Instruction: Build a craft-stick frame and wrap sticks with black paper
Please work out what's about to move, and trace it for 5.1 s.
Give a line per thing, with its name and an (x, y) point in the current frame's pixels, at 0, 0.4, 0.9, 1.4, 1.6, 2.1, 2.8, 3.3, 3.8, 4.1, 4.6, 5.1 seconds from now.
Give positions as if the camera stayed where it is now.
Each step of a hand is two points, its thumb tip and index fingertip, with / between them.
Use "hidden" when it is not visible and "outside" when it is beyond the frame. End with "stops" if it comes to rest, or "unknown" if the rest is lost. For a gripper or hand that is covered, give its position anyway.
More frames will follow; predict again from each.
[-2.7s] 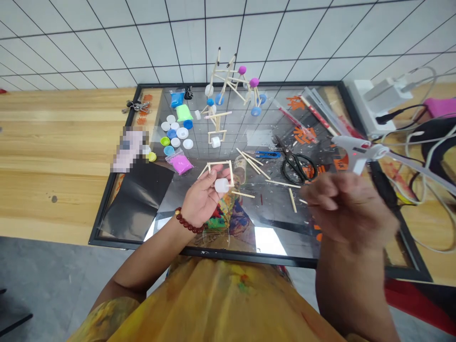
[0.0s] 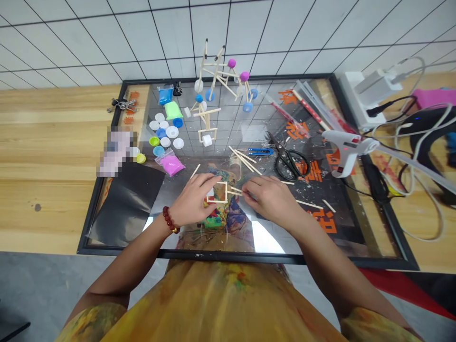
short wooden stick: (236, 194) (234, 192) (233, 190) (232, 190) (232, 191) (233, 191) (234, 191) (230, 188) (229, 186) (229, 186) (229, 186) (234, 187)
left hand: (216, 203)/(223, 178) (217, 202)/(219, 176) (217, 202)/(216, 175) (218, 202)/(217, 175) (219, 202)/(216, 175) (219, 202)/(217, 175) (219, 202)/(217, 174) (217, 199)/(214, 171) stops
right hand: (245, 191)/(245, 193) (240, 196)/(238, 192) (241, 192)/(237, 189) (238, 192)/(232, 190) (238, 192)/(233, 191) (239, 192)/(233, 186) (238, 194)/(234, 191) (235, 189)/(231, 188) (234, 187)/(230, 185) (234, 187)/(229, 185) (234, 187)/(230, 186) (246, 182)/(245, 175)

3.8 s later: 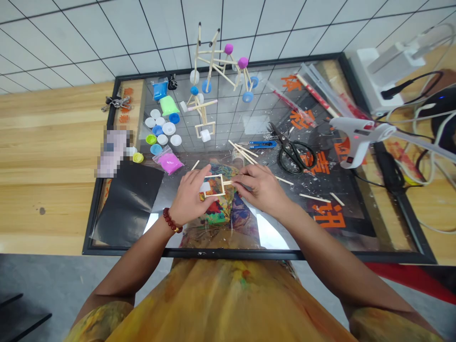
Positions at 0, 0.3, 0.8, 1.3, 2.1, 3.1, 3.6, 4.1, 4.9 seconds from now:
short wooden stick: (229, 183) (229, 182) (230, 183) (235, 184) (231, 185) (240, 183) stops
short wooden stick: (229, 181) (229, 181) (230, 181) (235, 182) (231, 183) (240, 182) stops
left hand: (216, 196)/(212, 167) (217, 196)/(212, 167) (217, 195)/(212, 167) (217, 196)/(212, 167) (217, 196)/(212, 167) (193, 212)/(175, 176) unknown
right hand: (235, 183)/(231, 181) (235, 183)/(230, 181) (235, 183)/(231, 182) (248, 178)/(246, 170) (238, 184)/(235, 183) (284, 171)/(286, 173) (299, 162)/(323, 158) (296, 140)/(319, 135) (343, 132)/(347, 129)

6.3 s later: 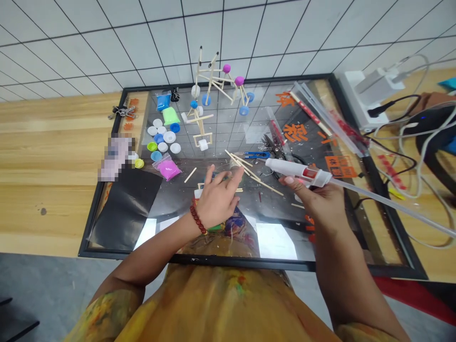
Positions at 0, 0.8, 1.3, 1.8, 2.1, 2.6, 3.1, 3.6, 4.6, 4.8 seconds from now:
craft-stick frame with white cap: (200, 191) (211, 194) (211, 194) (201, 190) (201, 190) (201, 190) (210, 193) stops
white hot glue gun: (299, 172) (289, 180) (283, 179) (306, 171) (321, 166) (323, 166) (284, 183) (265, 186) (263, 185) (261, 185)
left hand: (237, 195)/(246, 166) (217, 204)/(214, 165) (217, 204)/(214, 170) (226, 203)/(223, 170) (237, 194)/(246, 166) (231, 191)/(244, 169) (212, 206)/(211, 167) stops
right hand: (284, 177)/(285, 174) (275, 188)/(278, 185) (280, 185)/(277, 189) unknown

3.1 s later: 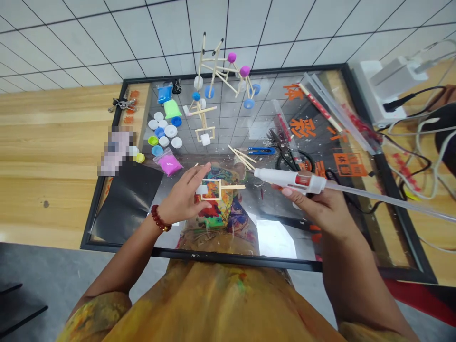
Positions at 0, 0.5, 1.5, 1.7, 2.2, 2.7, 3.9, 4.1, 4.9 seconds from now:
white hot glue gun: (290, 181) (275, 184) (273, 183) (273, 183) (262, 189) (259, 188) stops
right hand: (282, 191)/(277, 187) (269, 193)/(269, 195) (267, 192)/(269, 194) (267, 192)/(266, 193) (260, 200)/(258, 195) (256, 199)/(257, 196) (252, 201)/(256, 196) (254, 200)/(256, 195) (255, 199)/(258, 201)

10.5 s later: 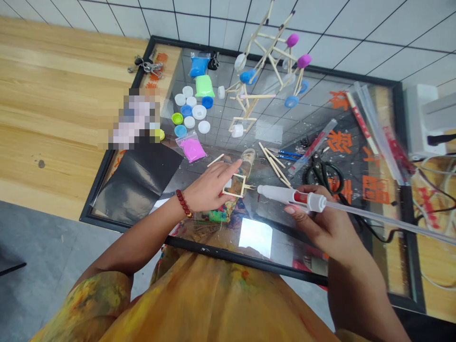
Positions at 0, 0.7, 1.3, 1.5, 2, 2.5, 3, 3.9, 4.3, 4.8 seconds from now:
white hot glue gun: (293, 198) (291, 197) (290, 195) (291, 195) (294, 196) (298, 197) (303, 198) (314, 202) (318, 203) (314, 201)
right hand: (287, 206)/(291, 208) (287, 206)/(290, 207) (285, 204)/(289, 207) (287, 205)/(290, 207) (290, 205)/(292, 209) (293, 206)/(295, 210) (298, 207)/(299, 209) unknown

